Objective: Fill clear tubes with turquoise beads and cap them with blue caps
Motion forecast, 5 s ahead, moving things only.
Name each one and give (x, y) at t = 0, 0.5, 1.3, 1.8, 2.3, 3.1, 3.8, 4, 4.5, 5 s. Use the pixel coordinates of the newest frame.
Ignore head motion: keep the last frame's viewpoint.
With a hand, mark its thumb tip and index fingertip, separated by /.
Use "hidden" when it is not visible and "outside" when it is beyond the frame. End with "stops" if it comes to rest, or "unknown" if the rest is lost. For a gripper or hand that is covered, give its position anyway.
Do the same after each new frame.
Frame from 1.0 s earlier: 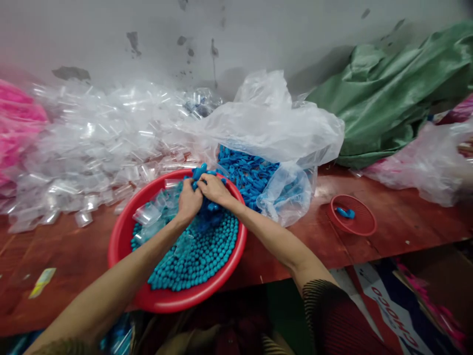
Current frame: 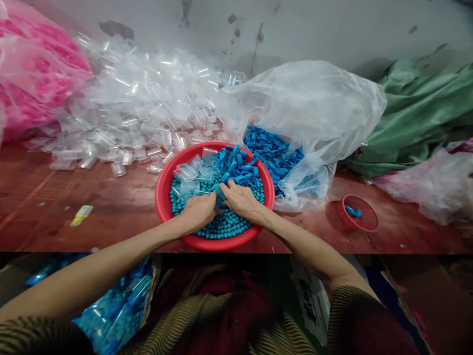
clear plastic tube: (218, 202) (212, 200) (223, 210) (227, 203) (228, 199) (228, 203) stops
blue plastic cap: hidden hidden hidden hidden hidden hidden hidden hidden (258, 180) (235, 192)
left hand: (218, 210)/(214, 201) (212, 210)/(213, 202) (220, 214)/(219, 214) (232, 201)/(233, 203) (241, 196)/(244, 194) (215, 210)/(217, 200) (232, 215)/(231, 205) (229, 210)/(230, 207) (239, 208)/(236, 201) (236, 202)/(230, 197)
right hand: (225, 201)/(221, 191) (221, 184)/(222, 182) (239, 193)/(234, 193) (237, 188)/(236, 177) (246, 182)/(244, 175) (246, 183)/(242, 179) (246, 184)/(246, 180) (248, 180)/(243, 178) (253, 182)/(250, 183) (240, 195)/(232, 192)

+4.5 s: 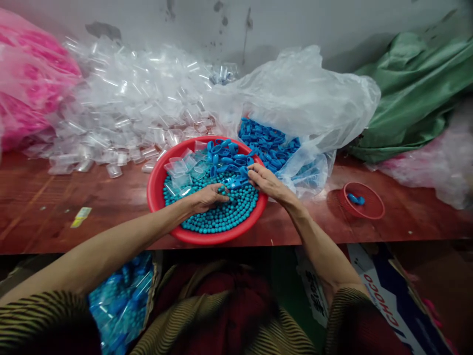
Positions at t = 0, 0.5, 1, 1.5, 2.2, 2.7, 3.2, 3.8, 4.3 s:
blue plastic cap: (250, 172) (227, 186) (226, 183) (220, 189) (224, 196) (218, 188) (216, 186) (211, 187) hidden
left hand: (232, 201)/(230, 195) (228, 195)/(222, 191) (225, 192)/(221, 190) (223, 195)/(220, 180) (224, 201)/(227, 189) (219, 191)/(218, 184) (218, 195)/(218, 178) (215, 190)/(216, 185) unknown
right hand: (244, 174)/(243, 175) (232, 188)/(225, 186) (229, 186)/(222, 183) (222, 190)/(217, 196) (228, 201)/(228, 210) (223, 192)/(216, 190) (206, 208)/(209, 177) (205, 210)/(203, 172) (213, 201)/(211, 193)

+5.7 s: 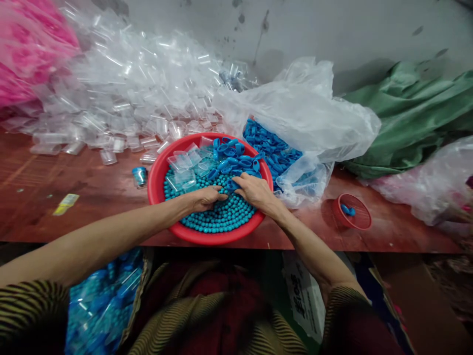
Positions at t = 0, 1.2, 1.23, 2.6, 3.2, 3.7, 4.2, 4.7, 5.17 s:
clear plastic tube: hidden (205, 202) (204, 202) (209, 202) (212, 198) (213, 204) (211, 203) (207, 202) (113, 196)
blue plastic cap: hidden hidden hidden (211, 193) (214, 190) (215, 195) (212, 192) (208, 194) (112, 188)
right hand: (238, 190)/(234, 183) (226, 201)/(225, 204) (226, 201)/(226, 205) (218, 198)/(210, 198) (222, 190)/(218, 183) (206, 221)/(212, 185) (206, 220)/(208, 184) (206, 223)/(209, 179) (211, 210)/(212, 179)

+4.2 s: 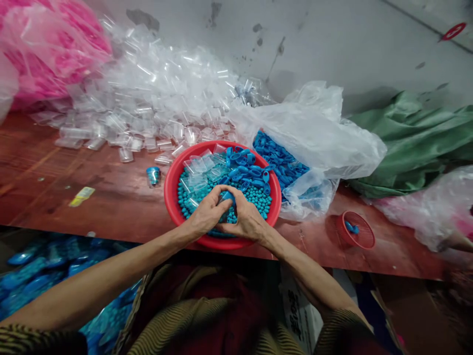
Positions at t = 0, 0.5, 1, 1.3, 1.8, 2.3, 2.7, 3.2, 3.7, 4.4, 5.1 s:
clear plastic tube: (154, 178) (154, 178) (154, 178) (154, 180) (143, 188) (134, 184) (118, 187) stops
blue plastic cap: (153, 171) (153, 171) (153, 171) (153, 172) (143, 178) (135, 177) (118, 178) stops
clear plastic tube: (225, 207) (222, 206) (129, 192) (127, 193) (126, 193) (115, 189) (99, 195) stops
blue plastic cap: (227, 197) (223, 198) (129, 184) (128, 184) (126, 185) (112, 182) (99, 186) stops
clear plastic tube: hidden hidden hidden hidden hidden hidden (201, 196) (219, 214) (222, 210) (227, 205) (223, 206)
left hand: (234, 202)/(234, 196) (226, 203)/(228, 194) (131, 187)/(129, 179) (158, 180)/(156, 168) (121, 184)/(119, 170) (144, 188)/(146, 179) (148, 184)/(153, 178) (224, 212)/(220, 211) unknown
right hand: (217, 224)/(223, 189) (217, 227)/(224, 184) (222, 215)/(226, 185) (223, 214)/(221, 191) (223, 217)/(218, 203) (214, 217)/(210, 208) (201, 205)/(200, 198) (222, 215)/(228, 221) (239, 187)/(244, 185) (240, 191)/(238, 195) (244, 191)/(238, 188)

